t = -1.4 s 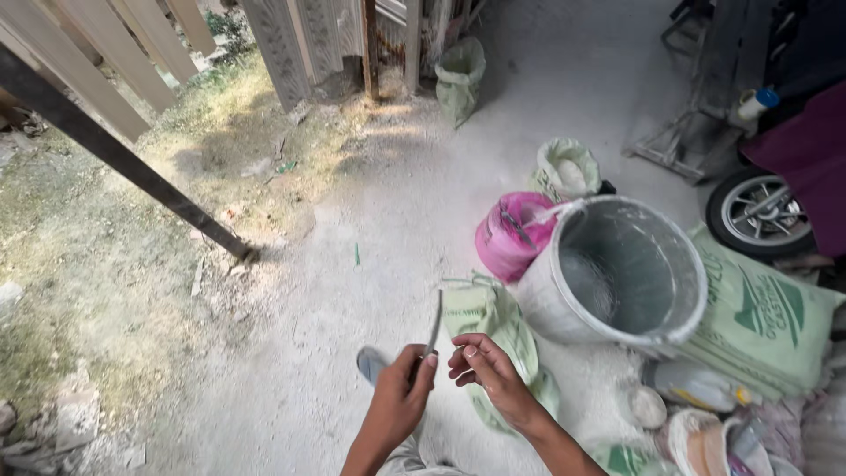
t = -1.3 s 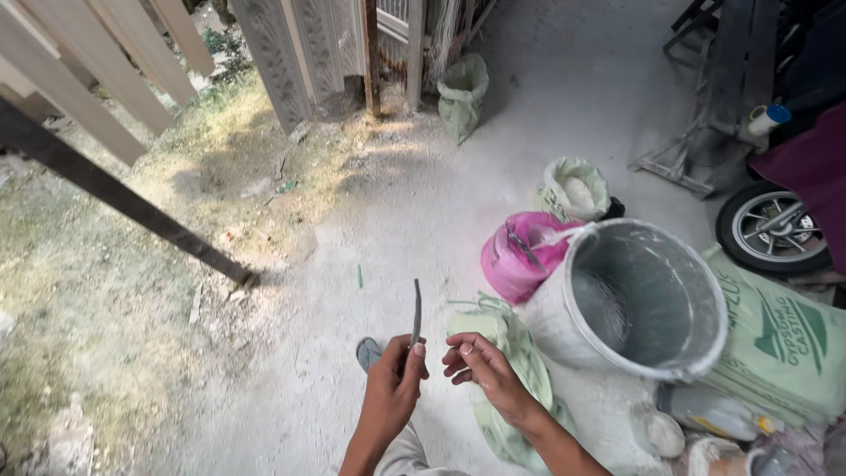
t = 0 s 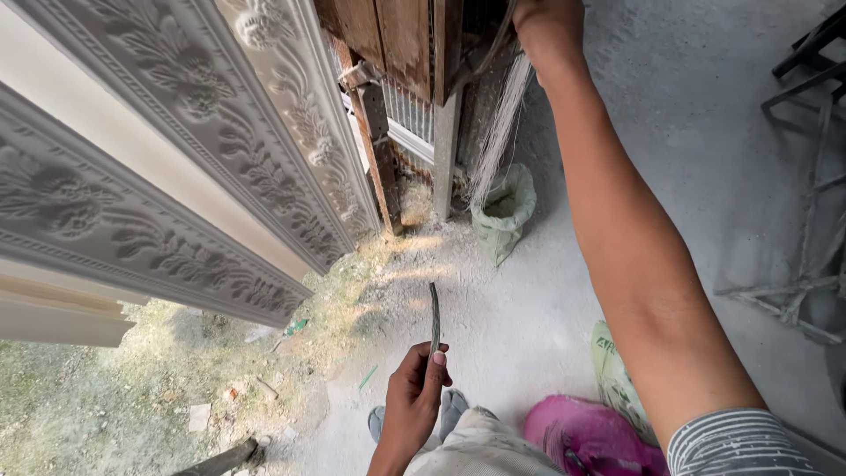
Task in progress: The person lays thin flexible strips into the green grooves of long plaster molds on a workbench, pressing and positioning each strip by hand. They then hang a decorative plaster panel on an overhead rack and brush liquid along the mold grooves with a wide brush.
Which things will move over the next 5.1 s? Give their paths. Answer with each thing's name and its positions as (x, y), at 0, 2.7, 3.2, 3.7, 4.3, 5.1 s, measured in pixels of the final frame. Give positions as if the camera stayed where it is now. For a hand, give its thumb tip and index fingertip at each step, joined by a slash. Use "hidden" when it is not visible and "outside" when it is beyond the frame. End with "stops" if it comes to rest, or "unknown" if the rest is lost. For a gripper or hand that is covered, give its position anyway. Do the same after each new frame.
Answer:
pale green flexible strip: (435, 324) (387, 359) (380, 371) (372, 383) outside outside
left hand: (440, 356)/(448, 353) (391, 393)/(403, 387) (385, 408)/(397, 403) (376, 421)/(389, 414) outside outside

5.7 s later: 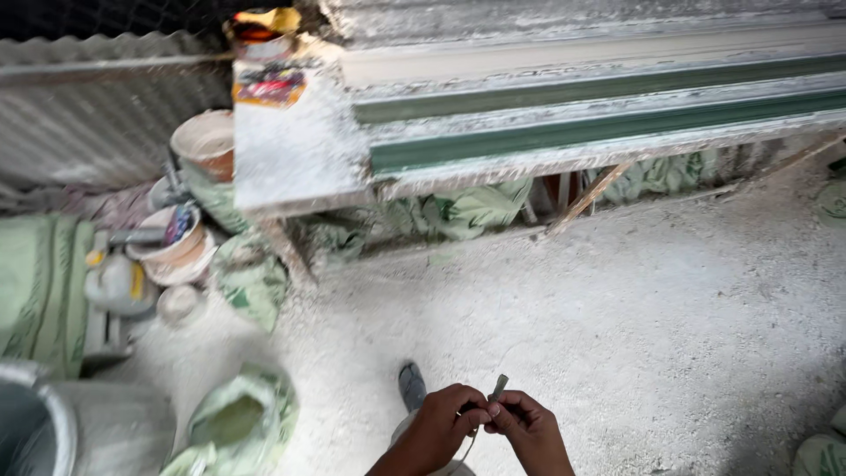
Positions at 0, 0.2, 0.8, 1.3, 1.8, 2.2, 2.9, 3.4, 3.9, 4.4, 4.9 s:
pale green flexible strip: (494, 394) (517, 307) (537, 139) (513, 96) (528, 86) (511, 78) (519, 89) (536, 70) (520, 60) (532, 64) (530, 77)
left hand: (487, 411)/(483, 412) (509, 315)/(510, 315) (535, 140)/(531, 140) (514, 86)/(511, 85) (528, 74)/(526, 78) (512, 74)/(507, 72) (519, 79)/(516, 69) (538, 56)/(539, 45) (521, 48)/(518, 39) (532, 51)/(531, 43) (533, 63)/(530, 53)
right hand: (495, 404)/(490, 401) (516, 322)/(510, 325) (540, 150)/(532, 162) (514, 111)/(513, 116) (534, 87)/(530, 91) (515, 87)/(506, 94) (522, 104)/(511, 109) (539, 88)/(530, 91) (521, 79)/(514, 78) (534, 83)/(526, 85) (535, 91)/(527, 93)

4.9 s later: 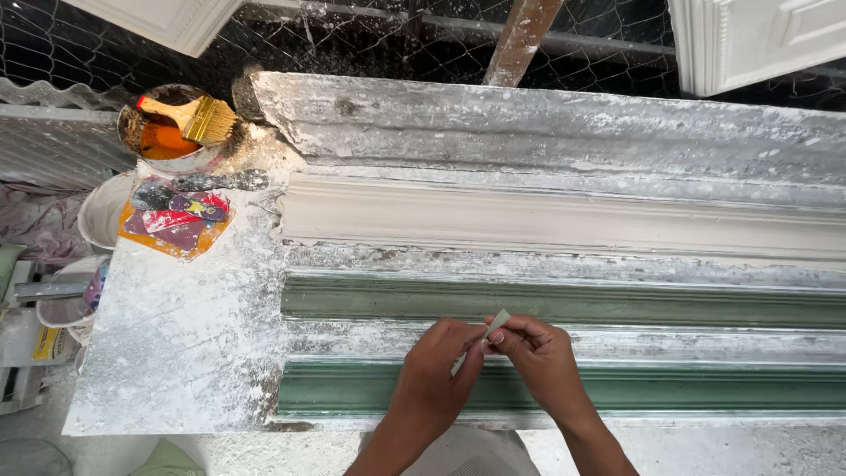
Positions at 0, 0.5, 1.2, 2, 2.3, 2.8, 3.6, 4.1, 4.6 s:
pale green flexible strip: (486, 333) (472, 326) (483, 344) (481, 357) (535, 394) (593, 396) (636, 345) (613, 330) (595, 341)
left hand: (481, 350)/(483, 329) (462, 347)/(465, 333) (480, 340)/(478, 340) (470, 362)/(473, 345) (524, 387)/(530, 369) (589, 380)/(585, 369) (641, 348)/(632, 327) (614, 340)/(608, 330) (586, 338)/(578, 335)
right hand: (499, 335)/(490, 323) (483, 327)/(476, 325) (492, 346)/(486, 347) (497, 367)/(495, 364) (554, 398)/(551, 393) (606, 386)/(597, 378) (638, 345)/(622, 335) (607, 335)/(598, 332) (610, 349)/(602, 349)

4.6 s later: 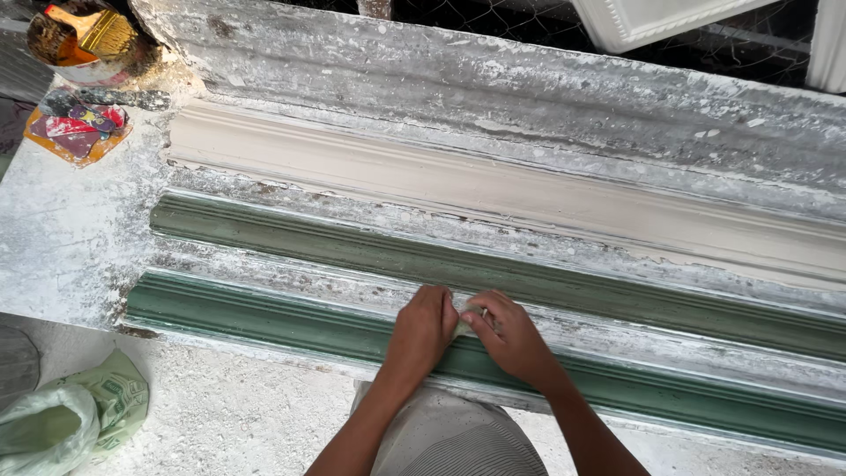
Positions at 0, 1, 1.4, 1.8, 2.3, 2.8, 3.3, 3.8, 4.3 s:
pale green flexible strip: (461, 307) (392, 306) (378, 303) (366, 309) (389, 294) (385, 320) (364, 312) (429, 293) (601, 341)
left hand: (450, 301)/(445, 298) (391, 288)/(396, 271) (374, 282)/(380, 272) (361, 285)/(364, 276) (373, 274)/(378, 274) (386, 299)/(391, 290) (367, 287)/(366, 278) (343, 252)/(347, 254) (314, 243)/(313, 236)
right hand: (472, 317)/(471, 317) (409, 289)/(412, 283) (389, 284)/(395, 275) (375, 287)/(384, 279) (417, 301)/(418, 296) (406, 301)/(409, 296) (375, 288)/(384, 283) (497, 303)/(492, 303) (650, 340)/(644, 354)

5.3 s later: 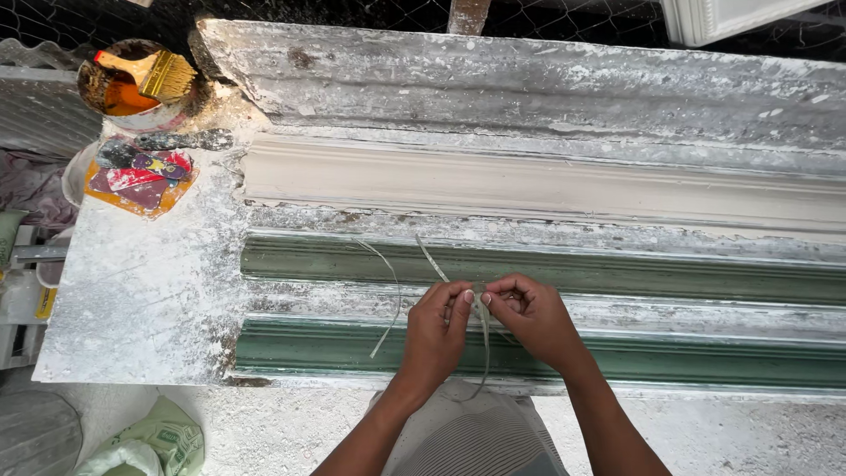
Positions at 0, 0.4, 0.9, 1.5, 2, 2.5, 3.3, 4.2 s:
pale green flexible strip: (482, 317) (480, 324) (472, 304) (750, 296) (515, 328) (511, 323) (467, 294) (452, 311)
thin pale green strand: hidden hidden hidden (399, 302) (336, 276) (404, 276) (382, 286) (382, 286)
left hand: (469, 294)/(473, 289) (473, 301)/(473, 294) (467, 298)/(462, 293) (366, 254)/(364, 255) (339, 288)/(305, 275) (411, 299)/(399, 292) (432, 293)/(450, 305) (438, 329)/(455, 307)
right hand: (486, 298)/(484, 295) (484, 303)/(483, 299) (475, 302)/(476, 297) (799, 291)/(780, 304) (532, 264)/(524, 264) (526, 258)/(519, 260) (471, 273)/(456, 282) (455, 318)/(449, 320)

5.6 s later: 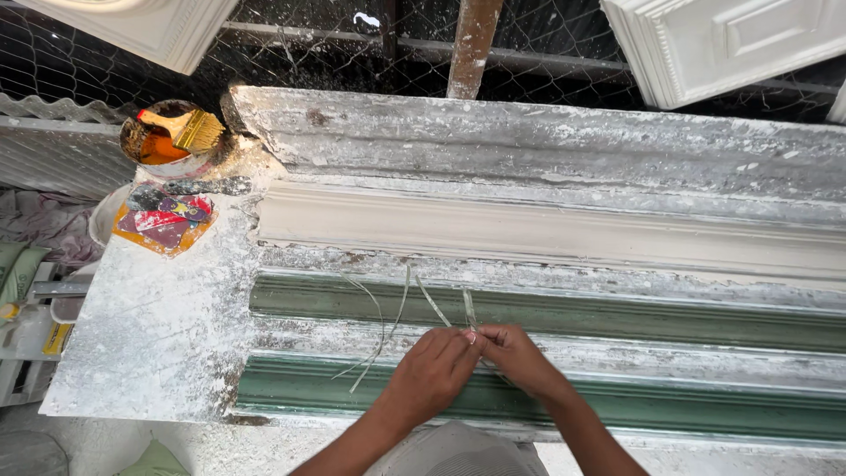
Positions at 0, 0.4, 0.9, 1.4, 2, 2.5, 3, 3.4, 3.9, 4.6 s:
pale green flexible strip: (471, 315) (472, 324) (474, 336) (465, 330) (489, 333) (543, 326) (546, 323) (551, 320) (565, 316) (538, 325)
left hand: (469, 363)/(474, 342) (485, 384)/(483, 384) (470, 343)/(473, 342) (453, 326)/(455, 326) (483, 338)/(487, 329) (540, 325)/(542, 326) (551, 326)/(545, 329) (560, 326)/(556, 316) (550, 324)/(553, 326) (526, 321)/(539, 315)
right hand: (472, 337)/(458, 342) (491, 375)/(491, 384) (477, 339)/(478, 339) (469, 338)/(473, 328) (497, 333)/(492, 326) (545, 339)/(541, 322) (552, 329)/(550, 327) (559, 322)/(554, 320) (552, 329)/(542, 322) (567, 321)/(554, 323)

